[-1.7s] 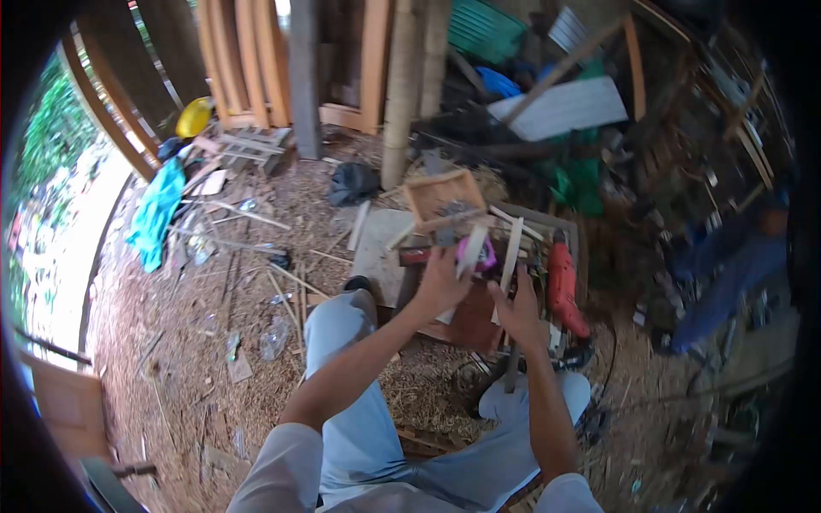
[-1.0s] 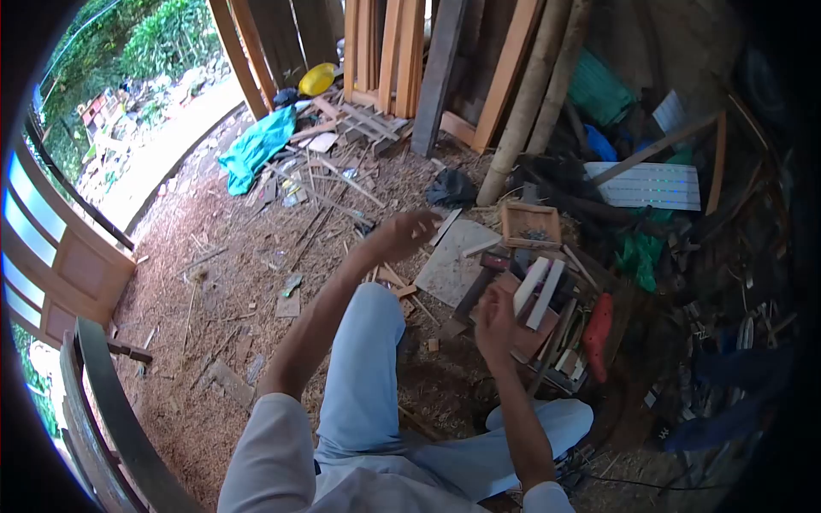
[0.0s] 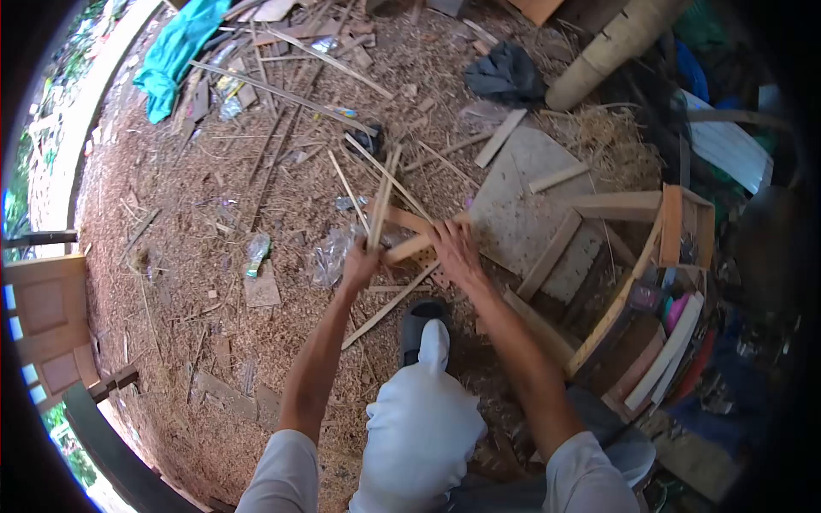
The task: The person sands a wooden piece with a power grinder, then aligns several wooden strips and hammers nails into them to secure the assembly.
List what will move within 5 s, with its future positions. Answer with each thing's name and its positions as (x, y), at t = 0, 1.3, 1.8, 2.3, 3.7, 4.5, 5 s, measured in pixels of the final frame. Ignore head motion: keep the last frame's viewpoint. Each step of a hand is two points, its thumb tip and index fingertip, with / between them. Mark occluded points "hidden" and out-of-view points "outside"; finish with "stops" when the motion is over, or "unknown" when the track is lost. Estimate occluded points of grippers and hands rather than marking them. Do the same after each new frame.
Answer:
short pale wooden slat: (667, 350) (667, 350) (667, 350) (667, 350) (714, 390) (690, 411) (696, 407)
long thin wooden strip: (378, 205) (356, 213) (419, 217) (532, 172) (733, 443) (711, 433) (694, 454)
long thin wooden strip: (386, 205) (367, 210) (430, 218) (541, 171) (734, 363) (691, 395) (688, 397)
left hand: (380, 244)/(375, 241) (377, 242)/(379, 245) (437, 255)/(438, 245) (519, 253)/(513, 221) unknown
right hand: (439, 238)/(435, 224) (476, 255)/(485, 239) (442, 233)/(440, 224) (575, 170)/(565, 162) (736, 404)/(743, 388) (701, 431)/(720, 396) (702, 433)/(716, 402)

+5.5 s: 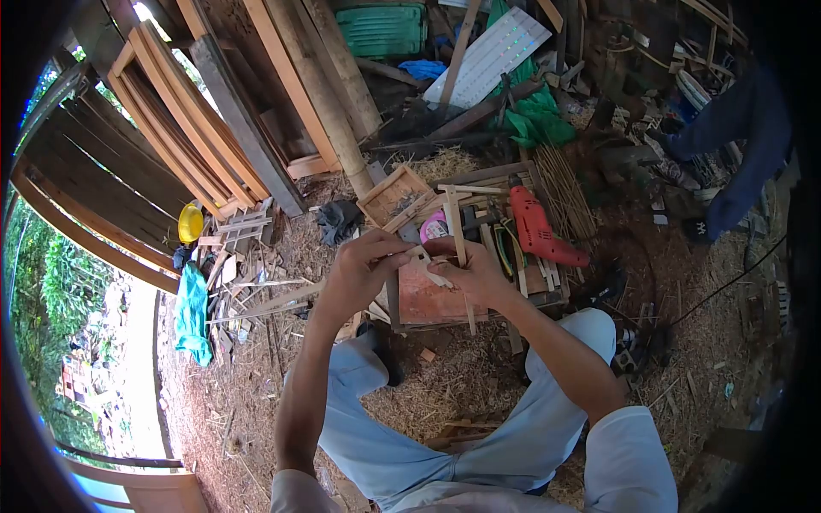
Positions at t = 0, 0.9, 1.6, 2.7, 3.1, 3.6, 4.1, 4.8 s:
short pale wooden slat: (434, 269) (436, 267) (430, 264) (427, 267) (429, 262) (426, 264) (418, 267) (368, 268)
long thin wooden strip: (327, 287) (332, 286) (321, 281) (449, 202) (482, 201) (484, 203) (469, 190) (387, 243)
long thin wooden strip: (462, 262) (465, 259) (464, 252) (459, 258) (463, 252) (468, 245) (489, 229) (474, 261)
left hand: (403, 258)/(407, 242) (406, 251)/(406, 239) (406, 244)/(402, 234) (355, 209)/(344, 207) (403, 242)/(393, 239) (414, 246)/(394, 236) (398, 243)/(394, 234) (335, 231)/(346, 219)
right hand: (431, 266)/(426, 244) (433, 262)/(430, 241) (432, 247)/(426, 226) (426, 252)/(425, 234) (432, 245)/(436, 224) (444, 229)/(440, 217) (480, 192)/(458, 189) (454, 266)/(444, 263)

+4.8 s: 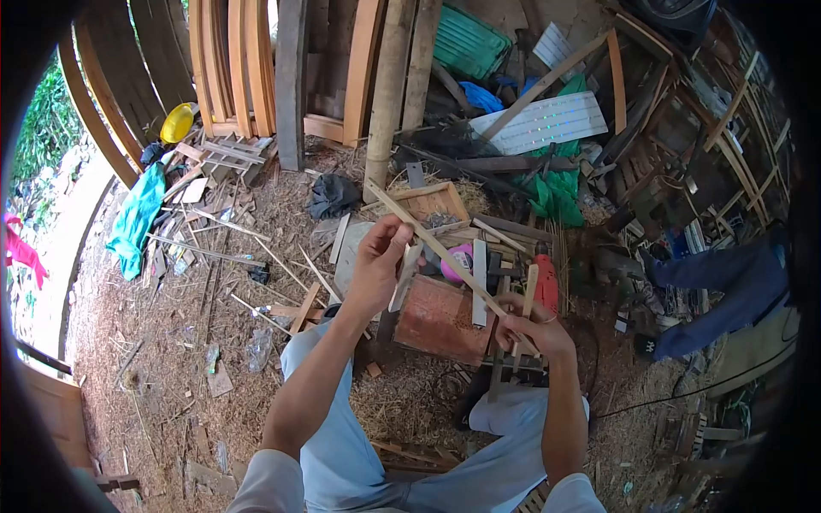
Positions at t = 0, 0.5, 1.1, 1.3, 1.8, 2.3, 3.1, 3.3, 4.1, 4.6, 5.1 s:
short pale wooden slat: (405, 276) (460, 289) (455, 294) (457, 296) (461, 295) (458, 295) (463, 294) (464, 295) (459, 292) (459, 291) (467, 291)
long thin wooden strip: (452, 263) (538, 255) (542, 276) (538, 277) (543, 273) (540, 274) (542, 274) stops
long thin wooden strip: (525, 315) (521, 302) (532, 300) (532, 301) (541, 296) stops
left hand: (404, 225)/(416, 217) (461, 269)/(464, 263) (452, 282)/(448, 259) (455, 285)/(450, 263) (465, 282)/(464, 264) (464, 283)/(465, 267) (462, 280)/(463, 261) (466, 280)/(464, 255) (462, 275)/(459, 253) (459, 275)/(458, 257) (473, 278)/(471, 260)
right hand: (507, 313)/(490, 305) (530, 259)/(518, 249) (524, 273)/(520, 265) (527, 274)/(522, 268) (534, 272)/(530, 265) (533, 272)/(529, 265) (533, 270)/(525, 264) (525, 271)/(519, 265) (525, 266)/(521, 259) (533, 264)/(526, 260) (540, 265)/(532, 261)

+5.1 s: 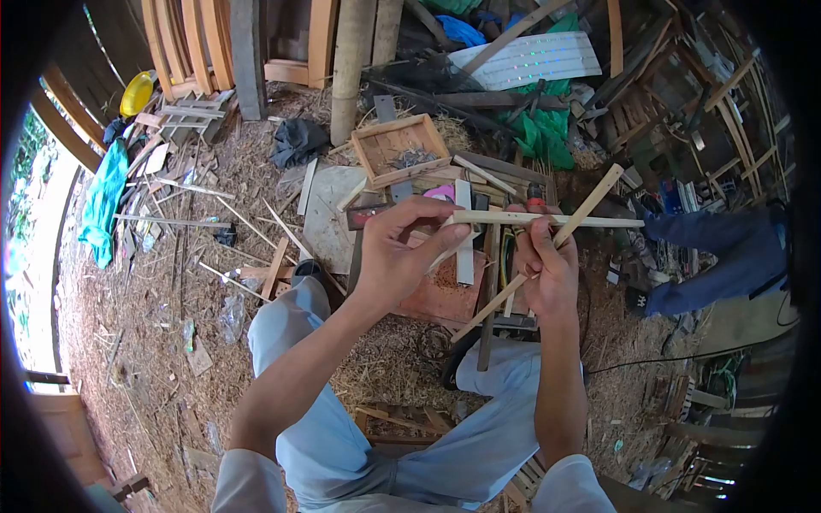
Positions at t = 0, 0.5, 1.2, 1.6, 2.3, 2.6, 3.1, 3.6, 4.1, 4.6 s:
long thin wooden strip: (548, 219) (548, 217) (552, 221) (554, 221) (553, 223) (551, 223) (552, 227) (568, 222) (563, 242) (558, 239)
long thin wooden strip: (539, 255) (538, 255) (545, 254) (546, 255) (542, 257) (540, 257) (546, 255) (523, 259) (523, 256) (516, 253)
left hand: (457, 231)/(454, 208) (459, 228)/(457, 207) (446, 234)/(448, 207) (447, 235)/(446, 208) (448, 236)/(446, 202) (445, 235)/(441, 196) (446, 234)/(440, 197) (461, 232)/(450, 234) (449, 241)/(449, 223) (445, 232)/(428, 186)
right hand: (544, 215)/(532, 209) (542, 213)/(534, 206) (543, 216)/(530, 212) (545, 214)/(537, 218) (548, 215)/(539, 223) (548, 213)/(539, 222) (540, 218)/(535, 220) (499, 232)/(488, 215) (481, 237)/(473, 221) (472, 234)/(467, 216)

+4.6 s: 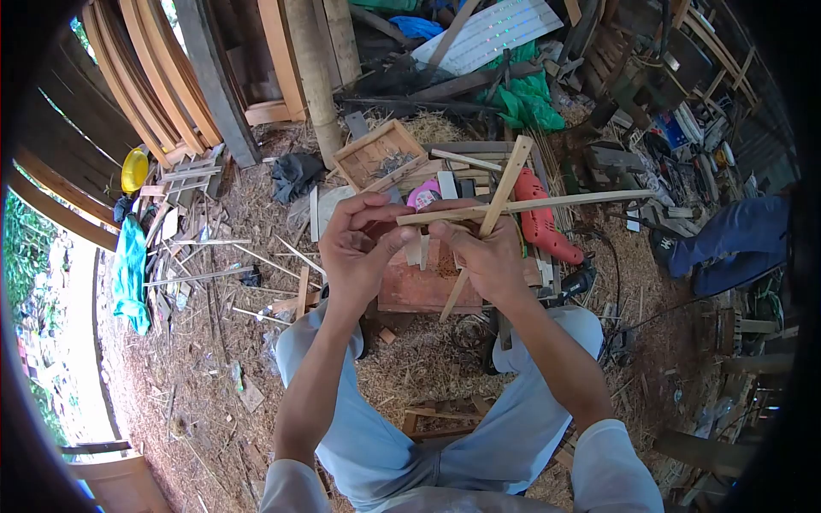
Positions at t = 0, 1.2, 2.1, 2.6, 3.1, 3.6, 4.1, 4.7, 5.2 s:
long thin wooden strip: (523, 205) (532, 179) (512, 184) (530, 179) (544, 187) (546, 195) (540, 207) (531, 201) (533, 208)
long thin wooden strip: (485, 230) (509, 243) (604, 217) (593, 215) (517, 229) (495, 231) stops
left hand: (411, 228)/(384, 191) (403, 214)/(397, 200) (381, 216)/(375, 202) (389, 216)/(384, 203) (404, 221)/(400, 206) (423, 229)/(418, 212) (423, 234)/(409, 192) (429, 235)/(418, 203) (421, 236)/(414, 216)
right hand: (435, 223)/(430, 208) (492, 206)/(493, 187) (628, 165)/(612, 160) (607, 164)/(596, 161) (485, 203)/(478, 192) (452, 218)/(447, 206) (469, 209)/(462, 200) (455, 218)/(449, 211) (452, 222)/(448, 214)

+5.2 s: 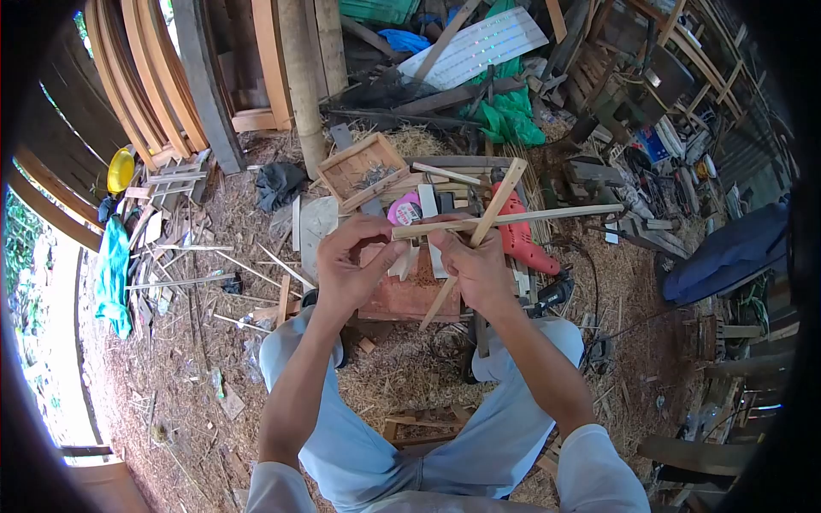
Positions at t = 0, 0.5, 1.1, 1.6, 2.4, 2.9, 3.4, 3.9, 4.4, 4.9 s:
right hand: (431, 232)/(427, 224) (429, 235)/(426, 225) (426, 236)/(422, 226) (419, 238)/(418, 226) (430, 227)/(426, 214) (431, 226)/(428, 211) (436, 224)/(430, 211) (440, 230)/(437, 219) (444, 219)/(440, 212) (426, 232)/(425, 220)

